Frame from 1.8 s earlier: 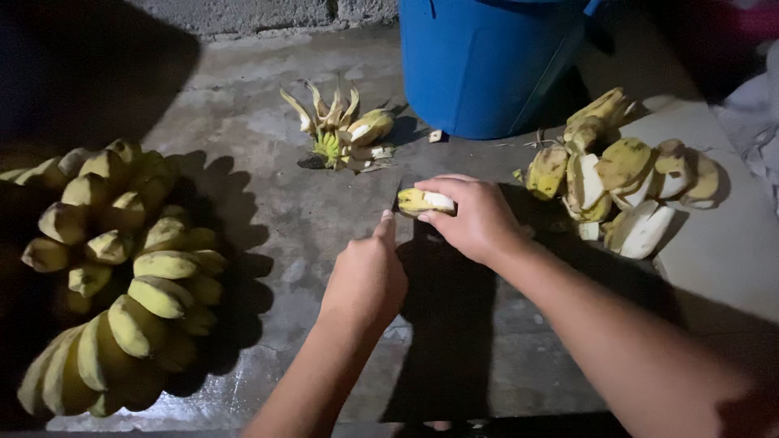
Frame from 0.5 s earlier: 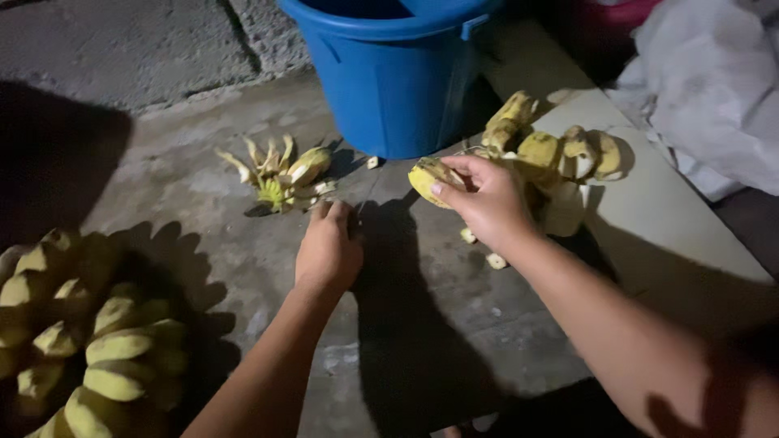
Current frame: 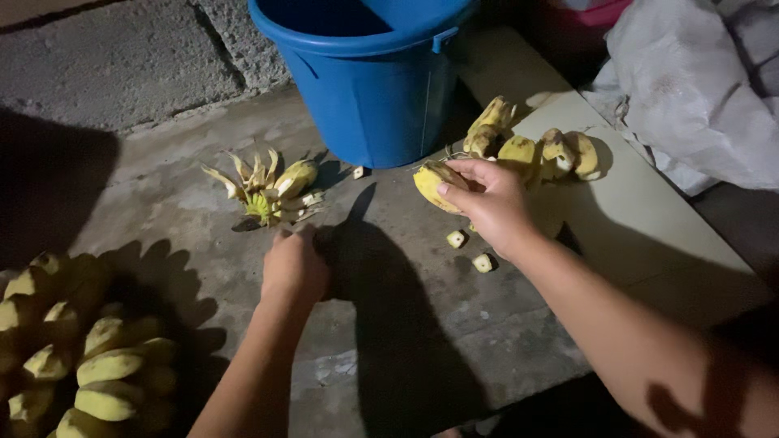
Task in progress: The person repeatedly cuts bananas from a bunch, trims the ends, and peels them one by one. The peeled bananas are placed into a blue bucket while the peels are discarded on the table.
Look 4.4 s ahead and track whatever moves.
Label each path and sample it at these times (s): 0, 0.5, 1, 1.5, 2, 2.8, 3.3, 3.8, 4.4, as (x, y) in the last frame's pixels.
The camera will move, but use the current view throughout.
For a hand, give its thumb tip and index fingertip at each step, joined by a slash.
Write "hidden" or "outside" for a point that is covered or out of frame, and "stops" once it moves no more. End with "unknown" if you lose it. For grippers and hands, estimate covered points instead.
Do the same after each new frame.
kitchen knife: (383, 197) (426, 169) (470, 140) (466, 136) (335, 186) (306, 186) (309, 179) (307, 176) (310, 167)
short banana: (442, 186) (488, 158) (562, 153) (521, 152) (386, 188) (335, 183) (336, 183) (332, 192) (330, 191)
left hand: (314, 255)/(315, 230) (351, 259)/(343, 253) (503, 180)/(489, 182) (485, 192)/(466, 167) (347, 228)/(330, 197) (314, 245)/(298, 188) (311, 254)/(298, 191) (309, 253)/(297, 187) (312, 245)/(299, 182)
right hand: (440, 188)/(444, 167) (491, 156)/(493, 137) (567, 148)/(570, 136) (557, 131)/(514, 130) (395, 167)/(377, 168) (336, 157)/(331, 166) (336, 163)/(335, 166) (333, 179)/(324, 177) (331, 177)/(326, 186)

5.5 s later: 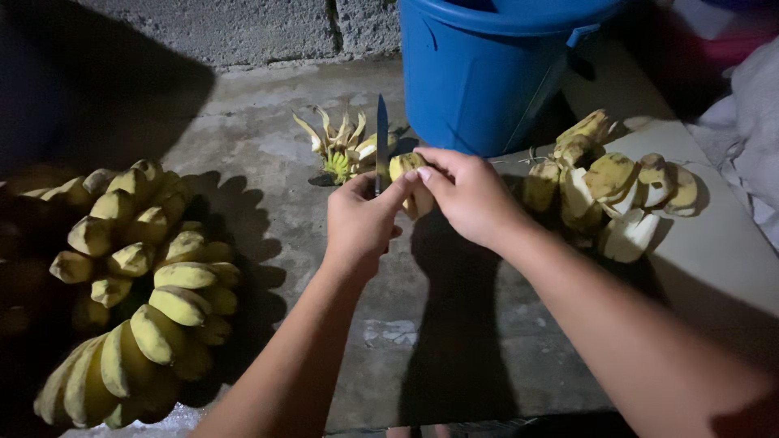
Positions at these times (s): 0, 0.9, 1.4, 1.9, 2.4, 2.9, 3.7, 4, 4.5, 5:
kitchen knife: (382, 152) (394, 151) (393, 151) (392, 148) (380, 148) (373, 161) (392, 218) (409, 203) stops
short banana: (411, 184) (416, 194) (417, 195) (415, 192) (418, 187) (413, 191) (441, 186) (433, 189) (419, 181) (414, 194)
left hand: (410, 176)/(403, 190) (420, 191)/(395, 191) (418, 193)/(400, 184) (415, 192)/(403, 184) (404, 181)/(403, 189) (391, 184)/(399, 185) (379, 241)/(366, 229) (416, 216)/(393, 181) (441, 208)/(404, 161) (407, 205)/(403, 164)
right hand: (424, 170)/(419, 150) (428, 188)/(414, 173) (425, 190)/(418, 172) (427, 179)/(419, 169) (434, 171)/(423, 167) (427, 187)/(418, 179) (449, 190)/(448, 184) (438, 191)/(439, 189) (432, 194)/(437, 179) (441, 190)/(435, 184)

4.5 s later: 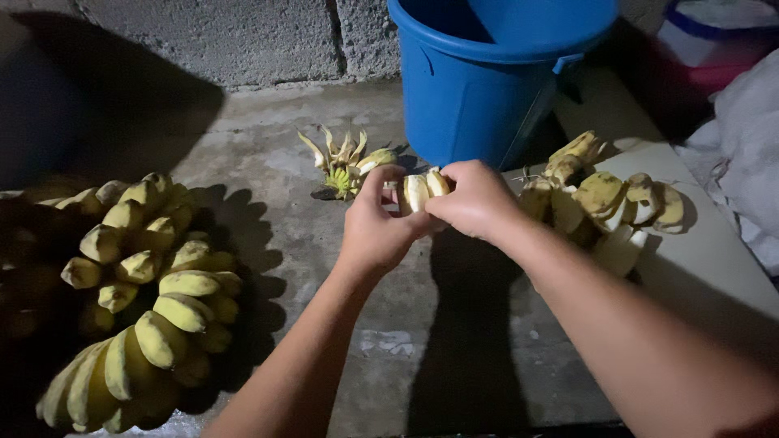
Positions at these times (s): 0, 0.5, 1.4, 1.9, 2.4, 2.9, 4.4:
short banana: (417, 195) (413, 207) (413, 196) (409, 195) (414, 205) (410, 198) (503, 39)
left hand: (439, 220)/(404, 176) (406, 218)/(403, 179) (426, 210)/(403, 176) (421, 206)/(400, 185) (421, 214)/(420, 195) (399, 196)/(418, 181) (496, 32)/(487, 50)
right hand: (430, 207)/(435, 192) (439, 203)/(434, 197) (434, 195)/(429, 181) (421, 193)/(422, 177) (435, 192)/(439, 183) (456, 194)/(458, 184) (579, 100)/(573, 123)

